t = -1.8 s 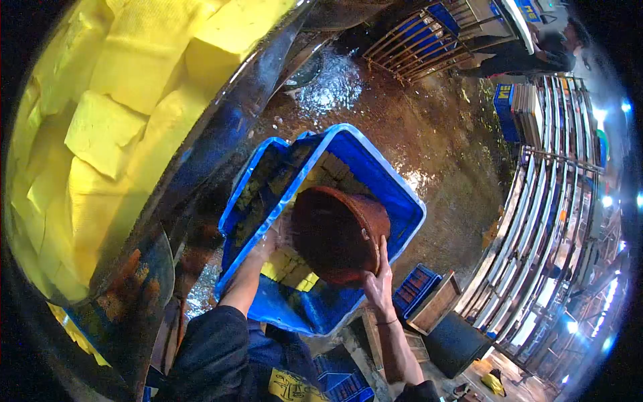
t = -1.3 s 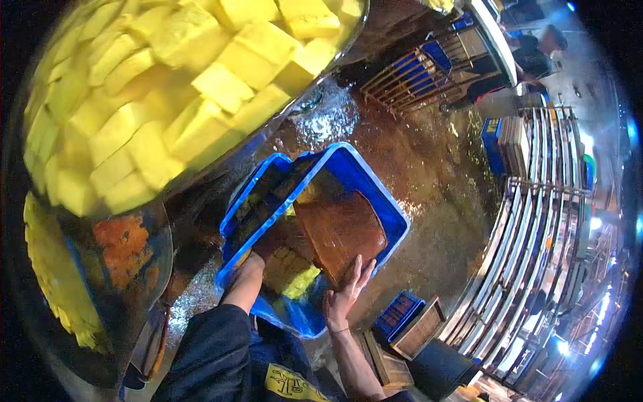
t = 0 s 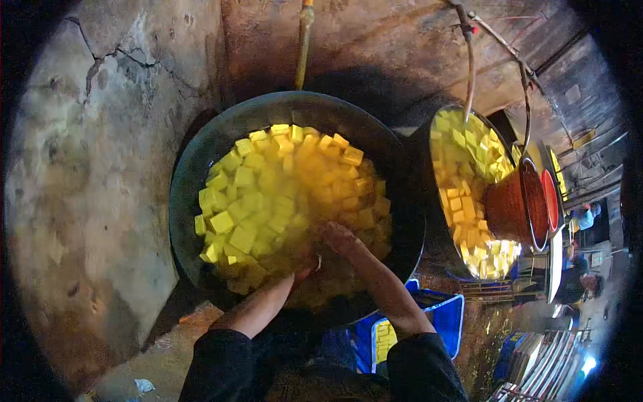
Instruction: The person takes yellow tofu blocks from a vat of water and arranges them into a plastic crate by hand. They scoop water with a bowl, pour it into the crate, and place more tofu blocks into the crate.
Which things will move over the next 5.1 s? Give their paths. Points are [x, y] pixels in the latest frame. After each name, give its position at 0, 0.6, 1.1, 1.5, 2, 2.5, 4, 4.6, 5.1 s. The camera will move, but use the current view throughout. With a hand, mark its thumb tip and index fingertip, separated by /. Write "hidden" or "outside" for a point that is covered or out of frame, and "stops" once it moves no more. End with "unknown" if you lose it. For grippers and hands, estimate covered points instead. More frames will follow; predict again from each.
stack of yellow tofu blocks: hidden hidden [280, 179] [290, 182] [251, 173] [244, 169] hidden hidden hidden
left hand: [316, 250]/[311, 244] [308, 199]/[299, 192] [277, 176]/[278, 173] [281, 175]/[290, 170] [231, 172]/[247, 160] [223, 171]/[237, 156] [478, 259]/[475, 240] [344, 288]/[334, 269] [343, 284]/[337, 270]
right hand: [325, 239]/[320, 230] [284, 163]/[298, 161] [312, 171]/[306, 166] [292, 175]/[297, 165] [281, 151]/[276, 142] [278, 159]/[282, 151] [368, 324]/[368, 326] [416, 269]/[422, 258] [353, 230]/[353, 222]

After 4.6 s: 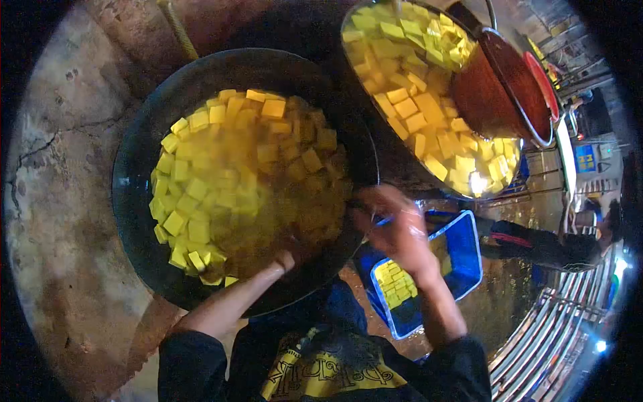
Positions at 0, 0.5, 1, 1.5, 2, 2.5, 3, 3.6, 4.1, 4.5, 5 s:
stack of yellow tofu blocks: hidden hidden [233, 183] [227, 164] [215, 170] [219, 172] [344, 205] [397, 297] [401, 277] hidden hidden
left hand: [313, 246]/[298, 227] [304, 244]/[299, 229] [221, 177]/[232, 177] [222, 157]/[233, 152] [206, 167]/[223, 157] [199, 173]/[208, 161] [326, 149]/[354, 142] [438, 244]/[427, 237] [306, 182]/[305, 165] [268, 244]/[267, 228] [255, 189]/[244, 173]
right hand: [367, 212]/[369, 195] [299, 179]/[296, 170] [270, 156]/[271, 146] [218, 160]/[224, 149] [228, 138]/[225, 124] [225, 150]/[226, 140] [339, 240]/[346, 152] [395, 292]/[398, 297] [392, 276]/[403, 268] [309, 205]/[311, 201] [299, 173]/[298, 166]

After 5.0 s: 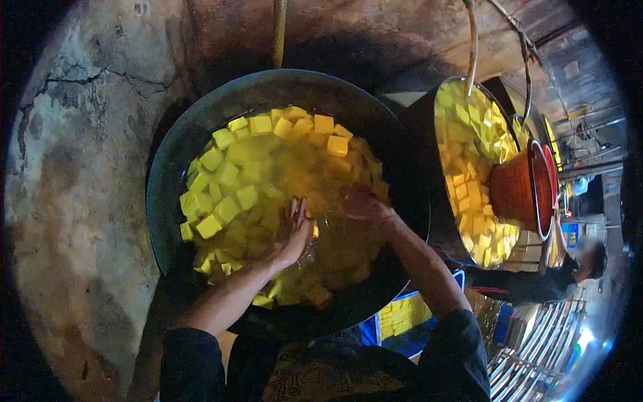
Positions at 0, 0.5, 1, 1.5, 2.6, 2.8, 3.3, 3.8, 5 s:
stack of yellow tofu blocks: hidden [297, 192] [305, 187] [273, 181] [304, 180] [345, 195] [452, 328] hidden hidden
left hand: [312, 219]/[300, 198] [298, 186]/[300, 179] [296, 178]/[305, 172] [250, 178]/[273, 163] [283, 170]/[300, 163] [323, 180]/[340, 172] [481, 292]/[469, 266] [467, 250]/[458, 223] [291, 209]/[290, 203]
right hand: [345, 212]/[343, 203] [340, 168]/[343, 153] [305, 183]/[310, 169] [321, 141]/[318, 141] [313, 197]/[322, 175] [348, 211]/[372, 164] [459, 327]/[449, 309] [371, 297]/[374, 299] [341, 186]/[337, 175]

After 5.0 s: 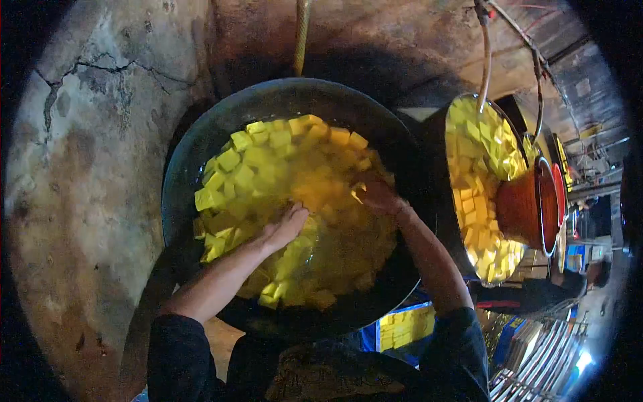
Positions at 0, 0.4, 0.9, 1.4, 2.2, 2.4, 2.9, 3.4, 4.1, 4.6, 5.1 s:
stack of yellow tofu blocks: hidden hidden [288, 185] [298, 186] [261, 177] [255, 177] [283, 176] [391, 223] [394, 341] [399, 331] hidden
left hand: [302, 213]/[301, 208] [295, 194]/[293, 190] [290, 193]/[286, 184] [286, 177]/[297, 177] [240, 175]/[257, 161] [236, 176]/[251, 159] [263, 171]/[277, 164] [378, 187]/[402, 187] [451, 284]/[458, 256] [370, 239]/[366, 211] [307, 251]/[310, 236]
right hand: [352, 195]/[349, 184] [291, 155]/[294, 146] [322, 162]/[315, 152] [308, 182]/[311, 173] [303, 152]/[311, 138] [285, 152]/[290, 141] [301, 177]/[300, 165] [391, 230]/[414, 184] [394, 333]/[394, 340] [394, 329]/[405, 327] [333, 270]/[330, 256]

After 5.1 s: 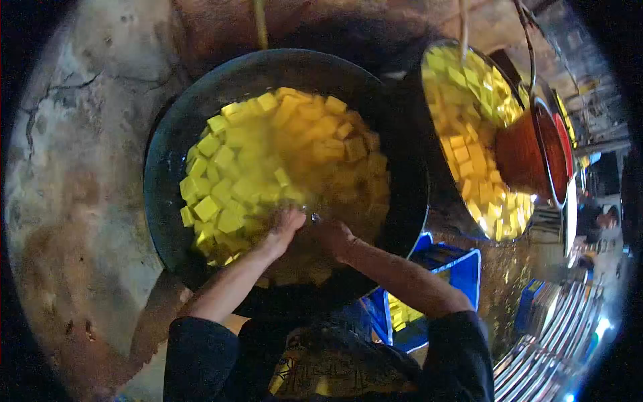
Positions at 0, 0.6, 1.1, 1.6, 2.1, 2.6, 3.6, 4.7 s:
stack of yellow tofu blocks: hidden hidden [259, 168] [267, 161] [219, 152] [200, 161] [399, 204] hidden
left hand: [296, 225]/[298, 209] [294, 175]/[298, 167] [252, 161]/[258, 155] [255, 151]/[267, 145] [197, 159]/[209, 140] [181, 166]/[188, 149] [389, 160]/[410, 161] [369, 183]/[363, 159]
right hand: [323, 241]/[319, 227] [298, 160]/[301, 147] [292, 150]/[291, 141] [267, 158]/[270, 145] [293, 203]/[288, 187] [253, 197]/[242, 186] [401, 213]/[414, 153] [412, 284]/[419, 284]

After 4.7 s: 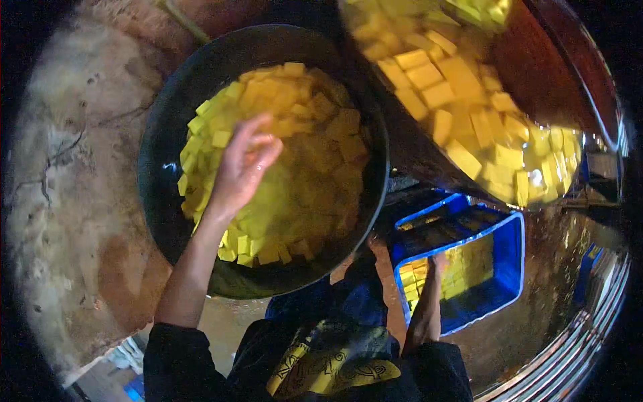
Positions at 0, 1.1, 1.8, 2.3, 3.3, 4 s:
stack of yellow tofu blocks: hidden hidden [242, 149] [227, 156] [184, 170] [230, 150]
left hand: [275, 151]/[269, 124] [257, 154]/[254, 144] [251, 154]/[250, 145] [209, 158]/[222, 143] [171, 181]/[176, 161] [230, 136]/[243, 122]
right hand: [441, 257]/[451, 257] [262, 141]/[269, 128] [239, 139]/[247, 131] [205, 139]/[212, 128] [217, 154]/[220, 145] [210, 163]/[219, 106]

